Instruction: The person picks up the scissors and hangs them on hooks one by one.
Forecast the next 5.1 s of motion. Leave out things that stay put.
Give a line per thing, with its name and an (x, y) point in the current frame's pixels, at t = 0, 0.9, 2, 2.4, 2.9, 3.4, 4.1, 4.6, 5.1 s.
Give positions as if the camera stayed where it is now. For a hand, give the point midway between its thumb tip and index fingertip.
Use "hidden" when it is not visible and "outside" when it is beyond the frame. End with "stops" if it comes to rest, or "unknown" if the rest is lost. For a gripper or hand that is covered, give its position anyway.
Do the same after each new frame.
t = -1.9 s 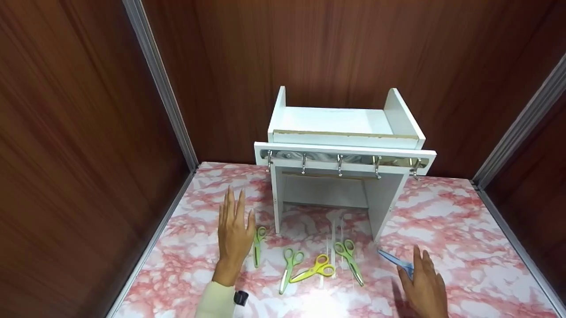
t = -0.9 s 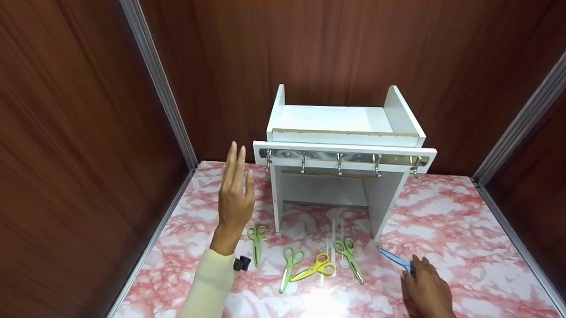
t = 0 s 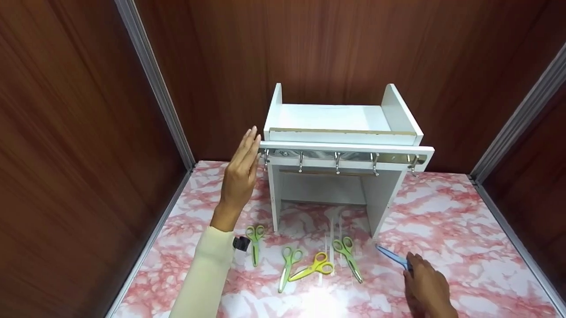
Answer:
right hand: (411, 261) (412, 264) (389, 264) (392, 269) (397, 271) (410, 264) (411, 273) stops

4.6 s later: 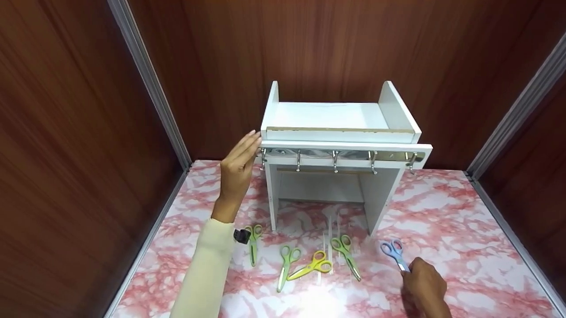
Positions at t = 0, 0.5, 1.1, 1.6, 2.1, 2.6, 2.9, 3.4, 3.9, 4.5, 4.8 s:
blue scissors: (396, 255) (397, 256) (393, 256) (391, 245) (395, 237) (397, 231) (400, 225) (404, 218) (408, 209) (412, 201) (412, 197)
right hand: (409, 271) (412, 271) (410, 274) (405, 263) (406, 256) (409, 249) (412, 246) (414, 238) (417, 231) (421, 223) (423, 219)

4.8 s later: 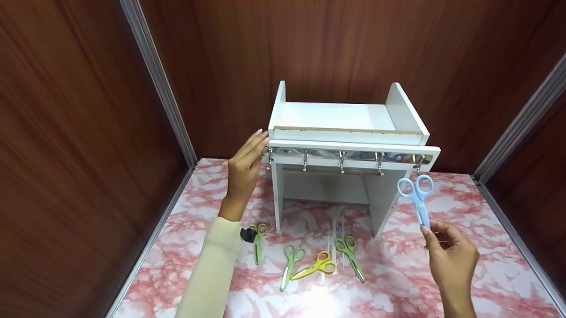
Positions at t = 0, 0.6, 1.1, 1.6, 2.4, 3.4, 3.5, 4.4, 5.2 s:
blue scissors: (418, 200) (416, 196) (415, 196) (415, 196) (412, 192) (411, 190) stops
right hand: (429, 221) (426, 218) (426, 217) (425, 215) (420, 216) (423, 215) (423, 216) (408, 232) (393, 244)

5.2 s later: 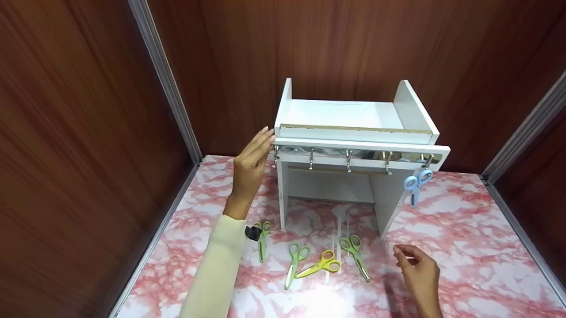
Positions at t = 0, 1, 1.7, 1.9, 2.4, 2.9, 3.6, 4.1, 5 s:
right hand: (399, 244) (383, 256) (376, 258) (374, 259) (372, 262) (371, 264) (371, 270) stops

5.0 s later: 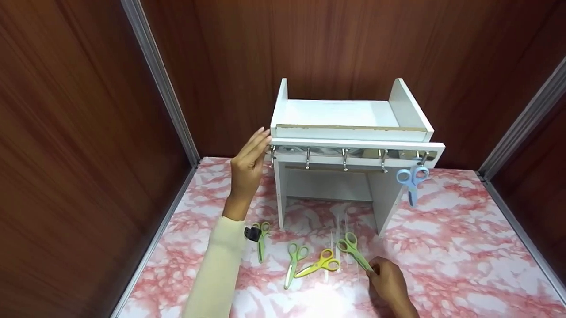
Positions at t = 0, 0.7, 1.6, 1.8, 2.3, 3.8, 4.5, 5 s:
green scissors: (354, 252) (355, 252) (364, 243) (365, 242) (368, 238) (372, 227) (374, 223) (378, 217)
right hand: (372, 268) (373, 269) (385, 262) (385, 259) (385, 255) (390, 248) (391, 243) (394, 238)

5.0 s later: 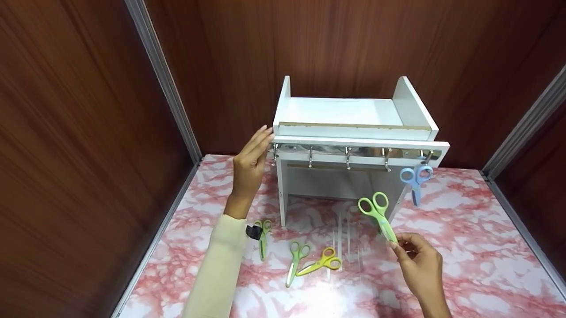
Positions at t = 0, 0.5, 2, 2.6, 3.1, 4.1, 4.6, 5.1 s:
green scissors: (380, 216) (384, 211) (389, 198) (390, 195) (388, 193) (386, 191) stops
right hand: (396, 237) (400, 233) (405, 220) (405, 217) (403, 215) (401, 211) stops

